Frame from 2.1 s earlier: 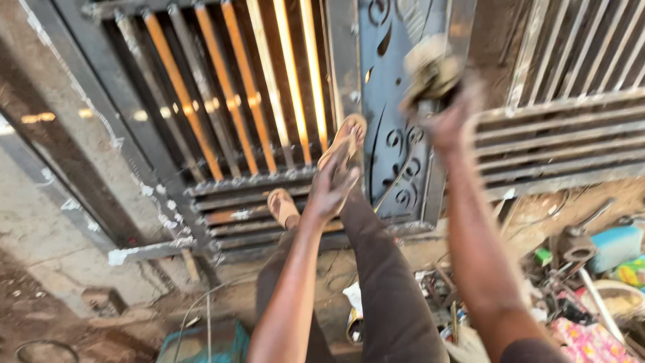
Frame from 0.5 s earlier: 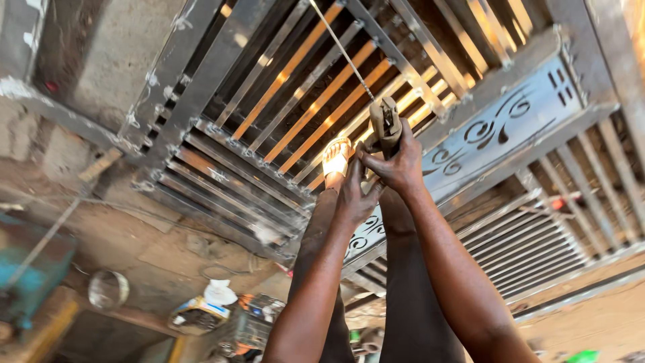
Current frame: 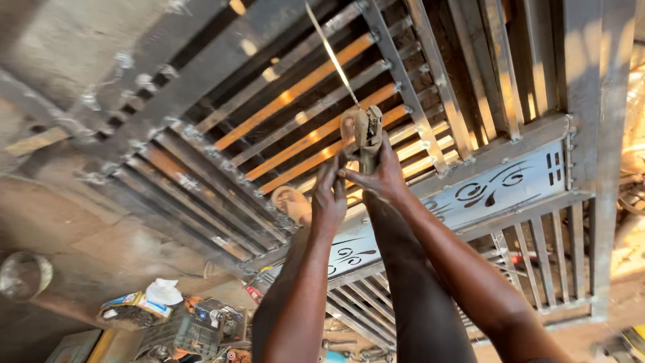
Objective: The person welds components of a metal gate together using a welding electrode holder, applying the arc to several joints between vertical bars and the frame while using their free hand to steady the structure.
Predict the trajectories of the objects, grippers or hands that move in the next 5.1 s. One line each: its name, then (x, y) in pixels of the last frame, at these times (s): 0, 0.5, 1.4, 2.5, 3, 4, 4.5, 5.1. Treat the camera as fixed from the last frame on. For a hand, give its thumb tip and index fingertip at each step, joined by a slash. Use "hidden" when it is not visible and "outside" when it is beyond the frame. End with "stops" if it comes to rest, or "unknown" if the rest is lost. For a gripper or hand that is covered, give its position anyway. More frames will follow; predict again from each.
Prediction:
welding electrode holder with rod: (368, 136) (395, 108) (374, 107) (377, 105) (377, 108) (378, 107) stops
left hand: (339, 176)/(337, 151) (355, 131)/(354, 113) (348, 130)/(348, 111) (351, 131)/(351, 112) stops
right hand: (341, 175)/(368, 128) (365, 128)/(389, 102) (365, 125)/(373, 101) (370, 124)/(376, 99) (370, 124)/(374, 97) (370, 124)/(376, 97) stops

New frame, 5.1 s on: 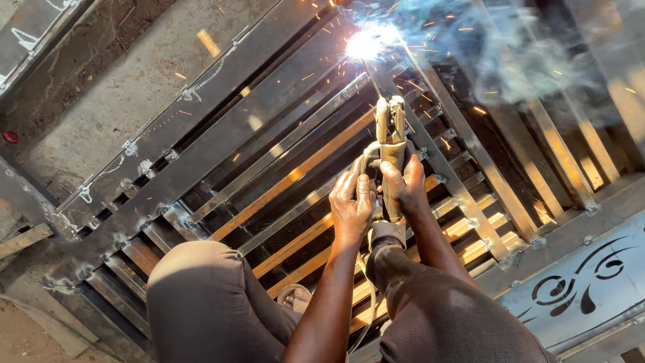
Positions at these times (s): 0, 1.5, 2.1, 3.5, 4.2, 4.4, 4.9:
welding electrode holder with rod: (392, 145) (389, 144) (401, 153) (415, 164) stops
left hand: (365, 174)/(360, 156) (364, 173)/(360, 156) (367, 180)/(363, 164) (382, 187)/(381, 181) (380, 186)/(379, 179) stops
right hand: (385, 165)/(384, 149) (383, 163)/(383, 141) (388, 175)/(395, 150) (406, 186)/(405, 163) stops

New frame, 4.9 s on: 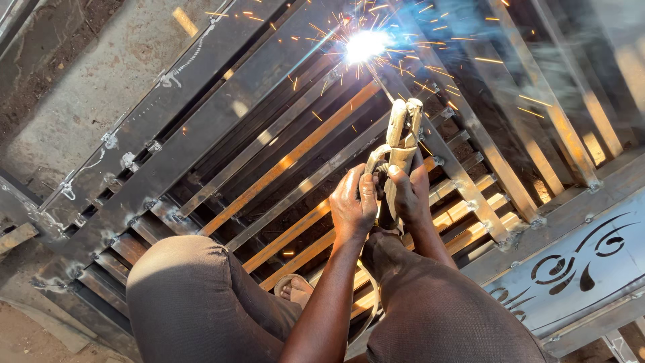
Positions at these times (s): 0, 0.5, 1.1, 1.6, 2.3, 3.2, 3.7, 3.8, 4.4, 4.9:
welding electrode holder with rod: (402, 147) (401, 148) (402, 146) (401, 147) (410, 156) (405, 175) stops
left hand: (369, 173)/(366, 166) (369, 174)/(364, 166) (369, 173)/(366, 166) (368, 174)/(365, 166) (372, 178)/(369, 170) (373, 190)/(368, 193) (370, 190)/(365, 194) stops
right hand: (395, 168)/(392, 147) (393, 169)/(391, 147) (393, 168)/(392, 146) (393, 170)/(391, 146) (398, 178)/(406, 150) (393, 191)/(393, 169) stops

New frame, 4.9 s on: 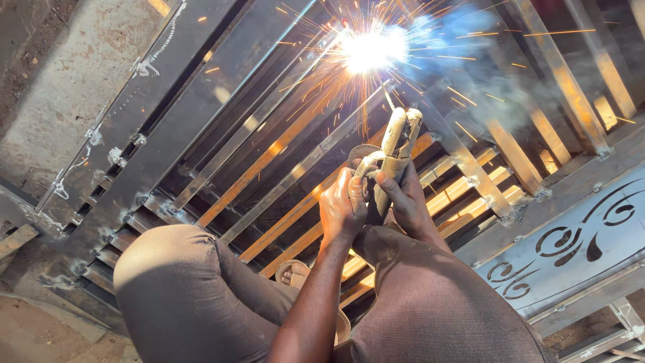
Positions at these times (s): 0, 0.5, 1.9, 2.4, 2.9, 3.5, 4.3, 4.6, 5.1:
welding electrode holder with rod: (396, 156) (396, 155) (394, 156) (394, 157) (399, 179) stops
left hand: (358, 174)/(357, 184) (358, 174)/(357, 183) (358, 173)/(355, 180) (358, 174)/(355, 180) (362, 186)/(345, 196) (361, 183)/(345, 193) (362, 182)/(350, 191) stops
right hand: (382, 176)/(383, 151) (383, 177)/(386, 152) (382, 175)/(385, 151) (381, 178)/(384, 156) (378, 207)/(382, 171) (377, 201)/(379, 174) (374, 199)/(374, 184) (377, 199)/(377, 174) (375, 200)/(375, 178)

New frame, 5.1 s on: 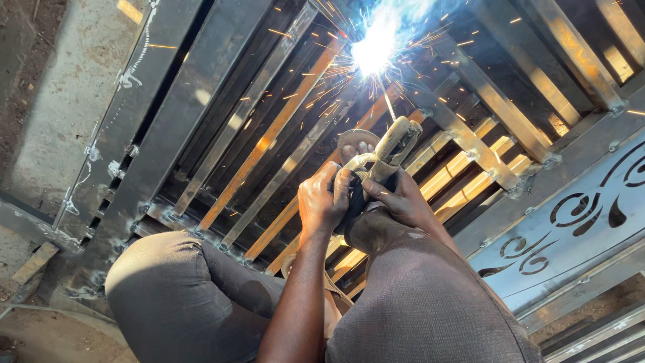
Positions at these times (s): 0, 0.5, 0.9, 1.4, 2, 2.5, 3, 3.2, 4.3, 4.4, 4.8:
welding electrode holder with rod: (391, 155) (391, 155) (390, 156) (389, 156) (395, 164) (385, 150) (401, 191) (413, 191) (442, 183) stops
left hand: (350, 168)/(342, 176) (349, 168)/(341, 177) (350, 167)/(340, 179) (349, 168)/(340, 177) (356, 171)/(339, 179) (355, 166)/(332, 179) (374, 217)/(363, 220) (381, 222)/(374, 219) (400, 208)/(406, 203) stops
right hand: (367, 184)/(367, 162) (367, 183)/(366, 160) (368, 182)/(368, 161) (368, 182)/(370, 162) (370, 190)/(374, 162) (366, 180)/(371, 149) (388, 217)/(393, 173) (396, 221)/(404, 177) (413, 208)/(436, 190) stops

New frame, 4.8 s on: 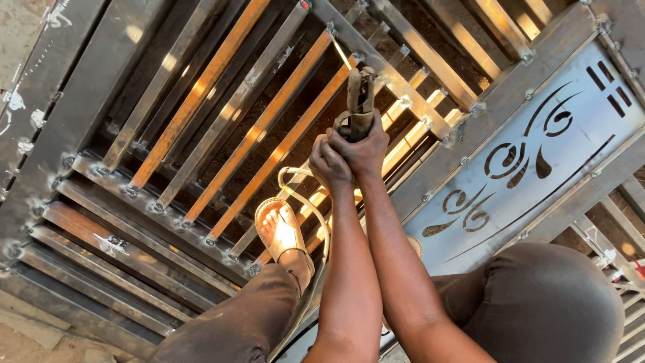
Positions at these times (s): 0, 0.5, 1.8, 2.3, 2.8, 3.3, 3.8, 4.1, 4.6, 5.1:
welding electrode holder with rod: (361, 103) (359, 102) (356, 100) (355, 99) (355, 98) (356, 98) (369, 119) stops
left hand: (325, 137)/(334, 141) (323, 136)/(335, 143) (322, 135)/(335, 141) (322, 136)/(334, 139) (322, 135)/(335, 140) (322, 135)/(335, 139) (328, 148)/(331, 144) (332, 150)/(341, 154) stops
right hand: (332, 127)/(353, 114) (329, 127)/(353, 111) (328, 127)/(349, 112) (328, 127)/(350, 114) (327, 125)/(350, 114) (329, 126)/(351, 114) (339, 140)/(362, 128) stops

